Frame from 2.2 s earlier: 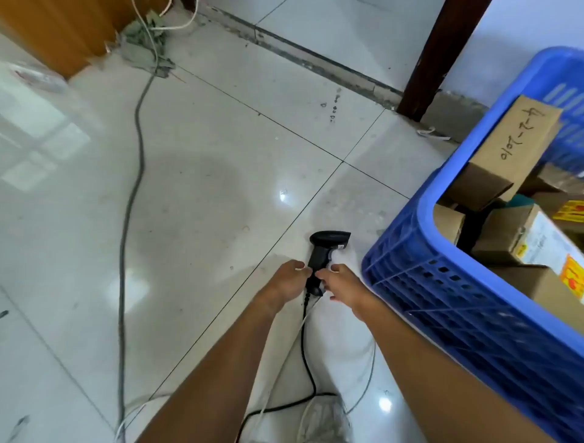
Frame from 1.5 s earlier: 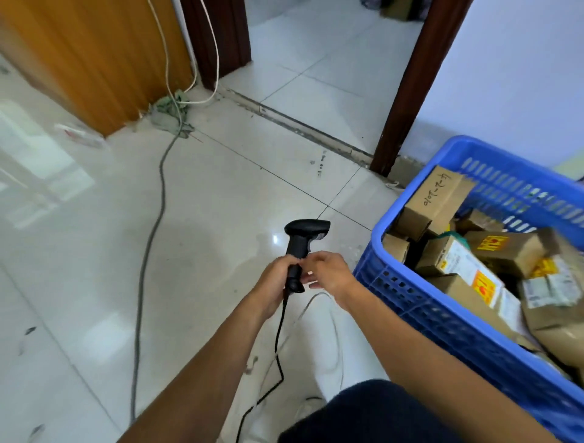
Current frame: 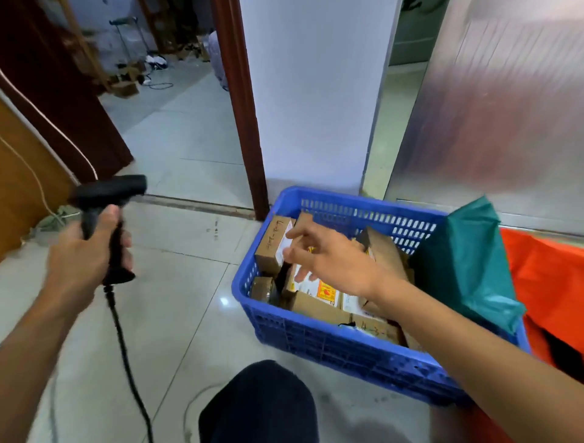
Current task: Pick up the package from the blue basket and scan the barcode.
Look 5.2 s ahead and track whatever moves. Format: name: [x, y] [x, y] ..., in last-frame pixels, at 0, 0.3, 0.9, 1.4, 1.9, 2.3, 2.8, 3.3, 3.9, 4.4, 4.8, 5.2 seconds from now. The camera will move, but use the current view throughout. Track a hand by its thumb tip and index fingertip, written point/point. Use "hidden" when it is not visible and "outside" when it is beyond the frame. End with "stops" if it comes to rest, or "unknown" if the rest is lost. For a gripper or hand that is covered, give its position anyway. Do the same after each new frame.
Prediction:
black corded barcode scanner: [106, 212] [153, 149] [273, 195] [274, 221] [291, 224] [283, 231] [283, 222] [306, 214] [383, 253] [401, 292] [408, 298] [417, 309]
small cardboard box with white label and yellow sticker: [315, 285] [315, 285] [315, 285] [315, 285] [315, 285] [315, 285] [296, 284] [341, 271] [462, 280] [497, 280] [489, 274] [487, 276]
left hand: [117, 197]/[127, 221] [148, 147]/[151, 165] [281, 208]/[275, 212] [284, 234]/[277, 235] [297, 238]/[291, 243] [290, 246]/[285, 246] [287, 237]/[282, 236] [312, 229]/[305, 231] [395, 270]/[383, 284] [418, 311]/[409, 320] [414, 320]/[407, 323] [418, 329]/[414, 353]
right hand: [287, 246]/[287, 238] [307, 257]/[308, 252] [332, 243]/[332, 242] [334, 275]/[335, 274] [338, 281]/[341, 280] [325, 285]/[330, 282] [281, 294]/[290, 260] [325, 257]/[346, 237] [520, 283]/[508, 311] [567, 296]/[542, 310] [550, 293]/[539, 299] [543, 297]/[545, 294]

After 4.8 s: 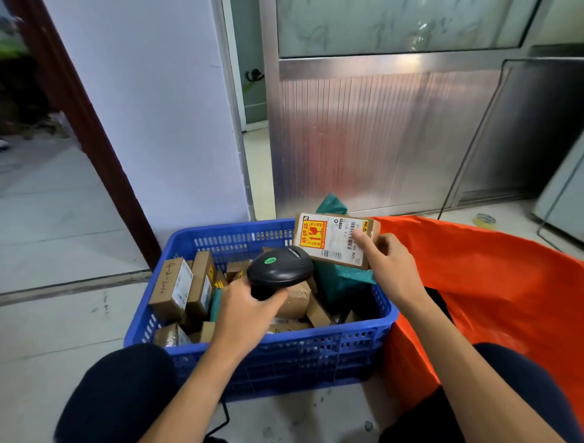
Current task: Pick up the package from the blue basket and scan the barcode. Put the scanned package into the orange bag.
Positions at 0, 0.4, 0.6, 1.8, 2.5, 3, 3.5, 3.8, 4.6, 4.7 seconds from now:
black corded barcode scanner: [276, 271] [282, 274] [280, 274] [282, 278] [284, 277] [299, 272] [345, 286] [350, 282] [279, 239] [257, 236]
small cardboard box with white label and yellow sticker: [335, 239] [334, 241] [334, 241] [332, 283] [338, 279] [415, 221] [442, 305] [411, 325] [400, 309] [400, 309]
left hand: [287, 287]/[282, 292] [290, 292]/[286, 309] [291, 291]/[286, 305] [291, 294]/[284, 312] [294, 295]/[291, 306] [316, 285]/[307, 305] [367, 298]/[353, 312] [368, 290]/[350, 309] [298, 247]/[291, 265] [272, 242]/[269, 257]
right hand: [357, 230]/[363, 242] [355, 235]/[366, 238] [356, 236]/[365, 238] [344, 248]/[353, 246] [347, 245]/[357, 241] [425, 214]/[430, 208] [461, 288]/[451, 300] [422, 309]/[422, 325] [414, 227]/[408, 237] [401, 214]/[395, 224]

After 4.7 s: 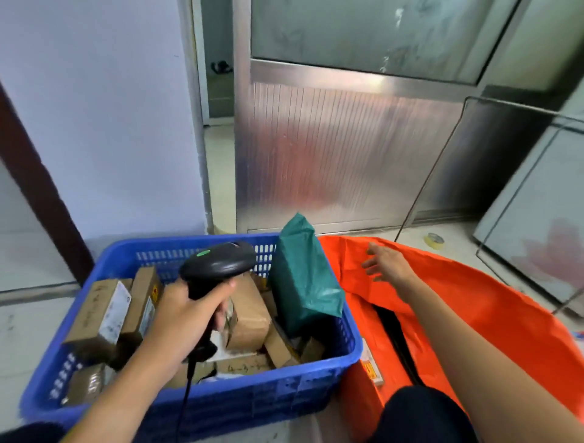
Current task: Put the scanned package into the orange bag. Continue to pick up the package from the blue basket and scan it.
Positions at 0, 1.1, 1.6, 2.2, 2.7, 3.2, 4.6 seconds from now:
black corded barcode scanner: [214, 274] [121, 258] [135, 253] [137, 254] [111, 260] [142, 284] [169, 285]
long taped cardboard box with torn label: [245, 312] [245, 312] [235, 304] [236, 298] [223, 274] [255, 284] [261, 280]
left hand: [232, 281]/[227, 299] [139, 266]/[142, 275] [150, 261]/[152, 270] [150, 264]/[151, 275] [150, 281]/[134, 278] [173, 293]/[163, 294] [189, 292]/[185, 291]
right hand: [370, 244]/[363, 253] [227, 322]/[238, 302] [232, 321]/[246, 302] [242, 289]/[273, 295] [272, 274]/[298, 256] [314, 261]/[331, 255] [308, 264]/[332, 252]

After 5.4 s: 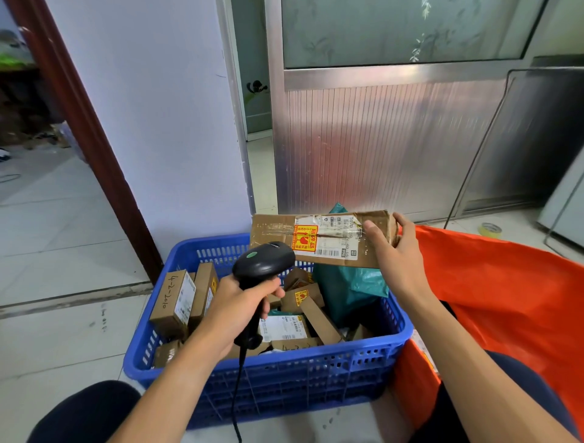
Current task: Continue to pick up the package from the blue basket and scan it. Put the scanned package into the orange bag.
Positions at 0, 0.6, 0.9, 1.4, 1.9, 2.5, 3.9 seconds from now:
black corded barcode scanner: [259, 274] [273, 284] [274, 285] [273, 285] [272, 283] [268, 286] [328, 251]
long taped cardboard box with torn label: [323, 238] [324, 243] [325, 243] [326, 244] [341, 239] [341, 239] [363, 239]
left hand: [279, 280]/[281, 277] [297, 293]/[294, 295] [298, 293]/[290, 304] [299, 291]/[286, 308] [298, 289]/[285, 305] [296, 286]/[294, 286] [347, 256]/[343, 252]
right hand: [368, 223]/[392, 212] [364, 224]/[393, 213] [363, 224]/[393, 212] [363, 224]/[394, 213] [375, 222]/[413, 212] [375, 221]/[412, 210] [393, 263]/[386, 269]

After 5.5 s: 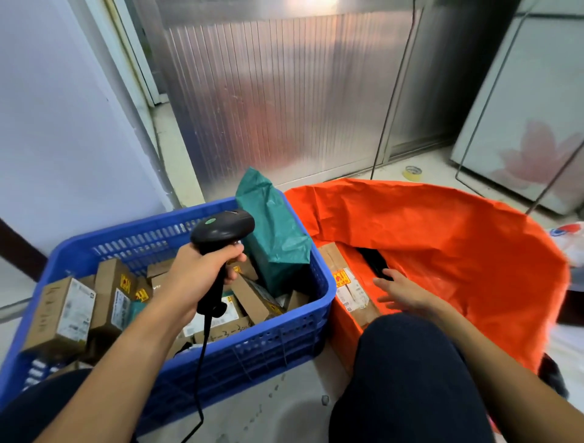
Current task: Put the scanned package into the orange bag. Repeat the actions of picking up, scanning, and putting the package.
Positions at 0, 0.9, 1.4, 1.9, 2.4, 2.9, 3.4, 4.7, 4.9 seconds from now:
black corded barcode scanner: [219, 242] [69, 280] [63, 276] [93, 273] [83, 277] [76, 278] [65, 272] [51, 249] [53, 250]
flat cardboard box labeled 12V4A-5525: [255, 300] [255, 300] [255, 300] [255, 300] [244, 296] [244, 294] [246, 289] [182, 237] [178, 221]
left hand: [240, 247]/[241, 247] [101, 271]/[106, 273] [93, 269]/[98, 269] [120, 264]/[125, 263] [109, 269]/[116, 267] [102, 271]/[109, 266] [93, 266]/[99, 268] [75, 243]/[76, 244] [76, 247]/[82, 246]
right hand: [377, 278]/[384, 266] [241, 251]/[258, 239] [205, 297]/[224, 295] [242, 318]/[253, 299] [244, 330]/[257, 327] [217, 329]/[247, 325] [226, 270]/[236, 264] [222, 213]/[223, 217] [227, 204]/[218, 224]

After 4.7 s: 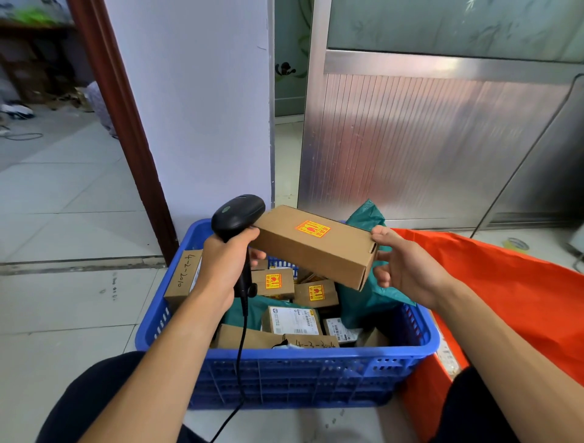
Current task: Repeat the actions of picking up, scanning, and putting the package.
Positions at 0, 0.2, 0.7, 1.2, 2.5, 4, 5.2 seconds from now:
black corded barcode scanner: [238, 227] [240, 227] [251, 234] [251, 237] [266, 251] [271, 251] [409, 294]
flat cardboard box labeled 12V4A-5525: [315, 245] [315, 231] [323, 235] [327, 241] [342, 226] [349, 236] [570, 398]
left hand: [254, 227]/[253, 228] [256, 230]/[257, 230] [267, 238]/[268, 235] [268, 240]/[270, 238] [292, 253]/[291, 256] [297, 251]/[295, 253] [434, 304]/[428, 305]
right hand: [370, 235]/[367, 239] [376, 229]/[359, 243] [363, 233]/[351, 251] [355, 243]/[353, 250] [365, 229]/[369, 236] [375, 240]/[378, 245] outside

